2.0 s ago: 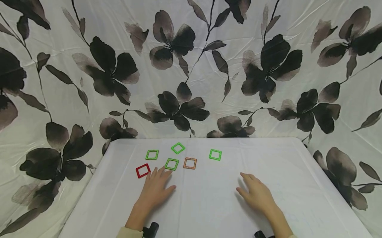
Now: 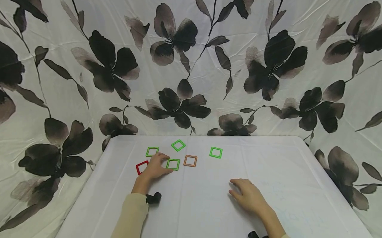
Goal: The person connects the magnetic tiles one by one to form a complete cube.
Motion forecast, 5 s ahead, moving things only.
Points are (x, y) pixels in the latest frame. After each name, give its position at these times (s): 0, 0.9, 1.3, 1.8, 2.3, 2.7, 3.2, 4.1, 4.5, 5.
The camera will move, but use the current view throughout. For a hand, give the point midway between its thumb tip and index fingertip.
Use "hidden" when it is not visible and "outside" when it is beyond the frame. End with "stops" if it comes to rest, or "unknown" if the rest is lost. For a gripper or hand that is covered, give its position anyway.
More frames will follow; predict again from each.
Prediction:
green square magnetic tile: (173, 164) (189, 170) (200, 176) (209, 179) (211, 183) stops
left hand: (167, 163) (182, 170) (192, 174) (201, 178) (204, 182) (204, 184) (203, 184) (202, 154) (209, 144) (208, 148)
right hand: (224, 185) (221, 183) (221, 182) (221, 181) (219, 182) (215, 182) (212, 183) stops

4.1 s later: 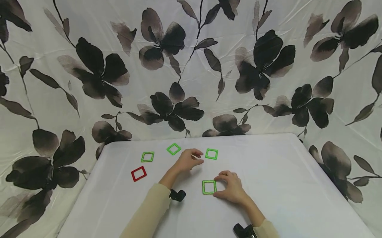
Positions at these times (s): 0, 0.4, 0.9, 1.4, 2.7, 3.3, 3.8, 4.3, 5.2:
green square magnetic tile: (211, 154) (211, 154) (211, 154) (212, 153) (208, 146) (205, 159) (205, 168) (207, 175) (209, 176)
left hand: (197, 157) (204, 146) (203, 150) (203, 153) (199, 144) (196, 155) (196, 163) (197, 170) (198, 173)

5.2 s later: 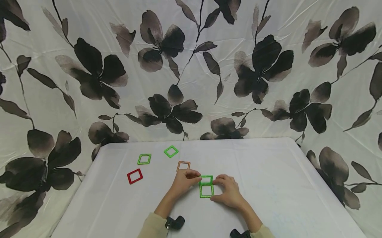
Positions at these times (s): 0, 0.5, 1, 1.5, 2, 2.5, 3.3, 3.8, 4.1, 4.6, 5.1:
green square magnetic tile: (207, 191) (206, 191) (206, 193) (208, 195) (211, 198) (211, 199) (211, 200) (210, 201) (211, 203) stops
green square magnetic tile: (206, 180) (207, 181) (208, 182) (212, 186) (216, 188) (215, 189) (216, 191) (216, 193) (218, 194) (220, 198) (218, 197)
left hand: (195, 176) (196, 176) (197, 176) (201, 178) (205, 180) (204, 181) (201, 181) (188, 179) (183, 179) (179, 180) (179, 180)
right hand: (205, 189) (206, 187) (207, 178) (209, 181) (208, 186) (208, 188) (208, 189) (208, 193) (210, 196) (210, 200) (208, 199)

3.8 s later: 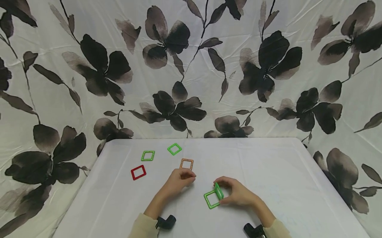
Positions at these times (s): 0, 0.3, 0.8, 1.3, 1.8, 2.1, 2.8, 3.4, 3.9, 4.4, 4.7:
orange square magnetic tile: (186, 164) (186, 164) (186, 164) (186, 164) (186, 164) (186, 164) (186, 165) (189, 167) (193, 170) (196, 171) (202, 177)
left hand: (190, 177) (186, 177) (182, 178) (182, 178) (179, 174) (175, 166) (179, 162) (181, 166) (184, 166) (187, 167) (191, 174)

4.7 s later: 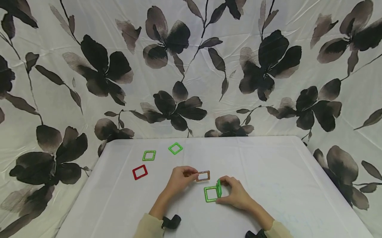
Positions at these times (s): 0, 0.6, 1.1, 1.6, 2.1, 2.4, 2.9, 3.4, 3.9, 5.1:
orange square magnetic tile: (203, 176) (208, 181) (210, 182) (211, 183) (212, 183) (214, 183) (215, 184) (215, 184) (214, 184) (214, 180)
left hand: (192, 173) (198, 178) (200, 180) (201, 180) (201, 180) (203, 179) (205, 177) (196, 176) (183, 177) (158, 182)
right hand: (211, 190) (211, 189) (210, 190) (210, 189) (211, 189) (214, 183) (215, 183) (215, 185) (214, 185) (213, 179)

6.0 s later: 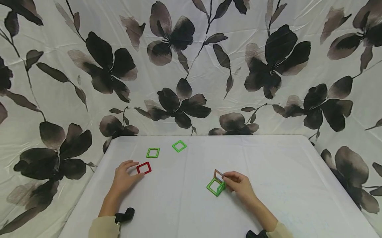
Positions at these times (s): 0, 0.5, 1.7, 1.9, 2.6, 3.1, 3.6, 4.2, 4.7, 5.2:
green square magnetic tile: (221, 188) (221, 188) (219, 190) (218, 192) (212, 188) stops
red square magnetic tile: (144, 169) (144, 169) (167, 168) (174, 169) (190, 173) (199, 174) (203, 174) (207, 175) stops
left hand: (136, 168) (136, 170) (158, 166) (165, 167) (181, 171) (189, 172) (193, 172) (196, 172) stops
right hand: (217, 176) (218, 176) (216, 180) (216, 181) (212, 182) (211, 181) (211, 181) (211, 181) (211, 181) (211, 178)

